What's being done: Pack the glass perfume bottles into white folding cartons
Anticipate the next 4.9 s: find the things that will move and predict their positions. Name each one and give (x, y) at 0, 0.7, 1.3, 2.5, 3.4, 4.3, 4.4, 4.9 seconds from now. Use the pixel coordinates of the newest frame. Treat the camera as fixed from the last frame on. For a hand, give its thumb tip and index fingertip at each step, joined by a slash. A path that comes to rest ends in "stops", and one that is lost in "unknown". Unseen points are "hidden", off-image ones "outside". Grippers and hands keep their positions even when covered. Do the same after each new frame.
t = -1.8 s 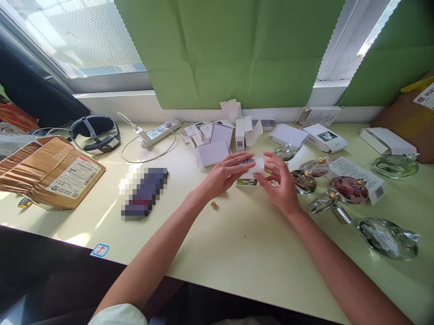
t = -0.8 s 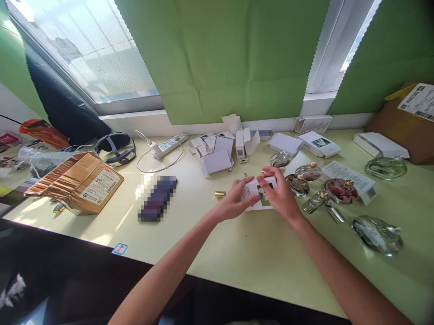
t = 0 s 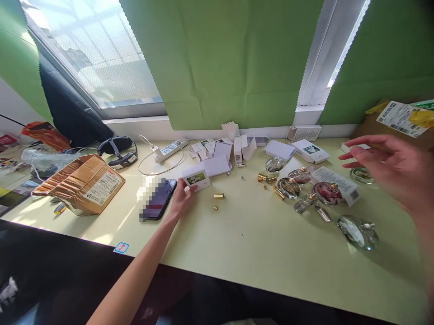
white carton with green flower picture: (197, 179) (199, 169) (201, 164) stops
white carton with red rose picture: (336, 184) (336, 184) (336, 184) (303, 144) (258, 160) (261, 155) (263, 156) (267, 155)
left hand: (198, 185)/(191, 180) (208, 167)/(204, 153) (253, 167)/(254, 164) (277, 157)/(277, 130) (246, 145)/(245, 133) (249, 141)/(250, 129) (250, 141)/(251, 130) (251, 139)/(252, 133)

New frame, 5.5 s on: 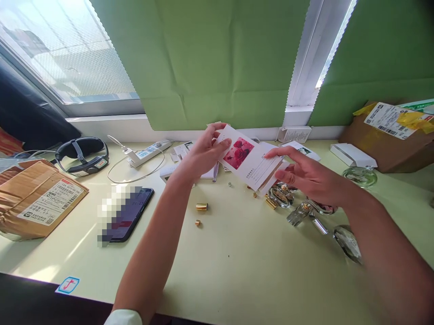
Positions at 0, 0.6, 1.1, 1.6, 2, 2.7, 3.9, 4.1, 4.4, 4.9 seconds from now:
white carton with red rose picture: (250, 160) (260, 157) (266, 157) (266, 159) (264, 167) (261, 160) (236, 213) (237, 209) (238, 218) (238, 218)
left hand: (231, 139)/(230, 129) (240, 137)/(239, 128) (245, 140)/(245, 131) (246, 141)/(248, 132) (248, 146)/(251, 137) (245, 141)/(243, 129) (240, 191)/(250, 186) (243, 188)/(250, 180) (243, 188)/(244, 184) (291, 216)/(293, 209)

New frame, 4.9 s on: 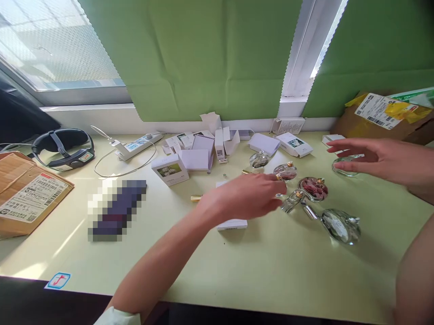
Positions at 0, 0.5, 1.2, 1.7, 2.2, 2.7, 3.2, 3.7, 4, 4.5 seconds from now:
round pale pink perfume bottle: (285, 172) (285, 172) (285, 172) (286, 170) (296, 158) (259, 203) (255, 235) (243, 209) (252, 198) (251, 199)
round perfume bottle with white and green flowers: (340, 226) (350, 224) (342, 199) stops
small gold spray nozzle: (249, 185) (249, 185) (249, 185) (248, 180) (247, 175) (245, 168) (239, 172) (240, 171) (252, 181) hidden
left hand: (284, 203)/(286, 197) (357, 237)/(337, 205) (339, 230)/(336, 211) (253, 186)/(250, 182) (250, 185)/(250, 186) (246, 170)/(247, 170) (238, 172)/(240, 173) (241, 173)/(242, 173) (251, 182)/(253, 183) (251, 188)/(256, 189)
right hand: (331, 162)/(324, 146) (326, 155)/(319, 141) (298, 168)/(289, 146) (283, 175)/(282, 153) (289, 161)/(298, 135) (259, 201)/(256, 185) (256, 226)/(243, 213) (246, 211)/(241, 200) (256, 198)/(252, 187) (250, 202)/(250, 187)

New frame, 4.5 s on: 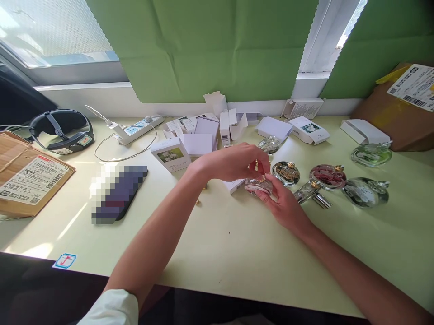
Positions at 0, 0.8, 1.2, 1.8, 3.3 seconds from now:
left hand: (261, 175)/(265, 177) (275, 173)/(268, 178) (271, 173)/(270, 171) (270, 174)/(271, 171) (263, 167)/(264, 166)

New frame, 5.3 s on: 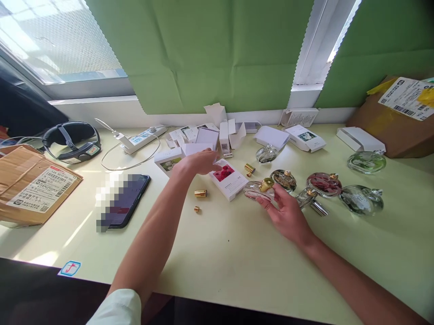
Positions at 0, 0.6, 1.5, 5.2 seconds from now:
white carton with red rose picture: (228, 179) (230, 174) (255, 186) (247, 185)
round pale pink perfume bottle: (259, 190) (252, 201) (253, 165) hidden
gold bottle cap: (267, 184) (262, 197) (261, 140) hidden
left hand: (224, 168)/(220, 160) (221, 161)/(225, 153) (232, 162)/(236, 172) (244, 183)/(248, 172)
right hand: (258, 198)/(255, 190) (255, 211)/(248, 195) (258, 171)/(244, 154) unknown

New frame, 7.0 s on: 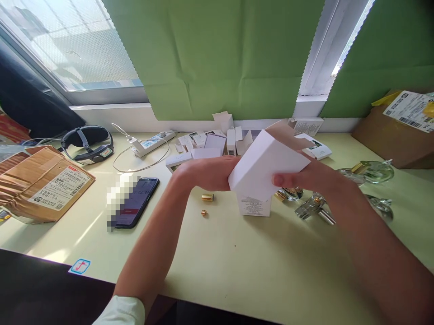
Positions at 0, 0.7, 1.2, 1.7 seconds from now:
white carton with red rose picture: (254, 202) (258, 190) (254, 192) (252, 199)
white cardboard liner: (268, 165) (281, 163) (278, 158) (258, 165)
left hand: (239, 187)/(256, 180) (243, 179)/(257, 173) (241, 187)/(238, 184) (238, 189)/(244, 182)
right hand: (273, 184)/(261, 167) (278, 185)/(270, 162) (273, 171)/(270, 172) (265, 170)/(270, 179)

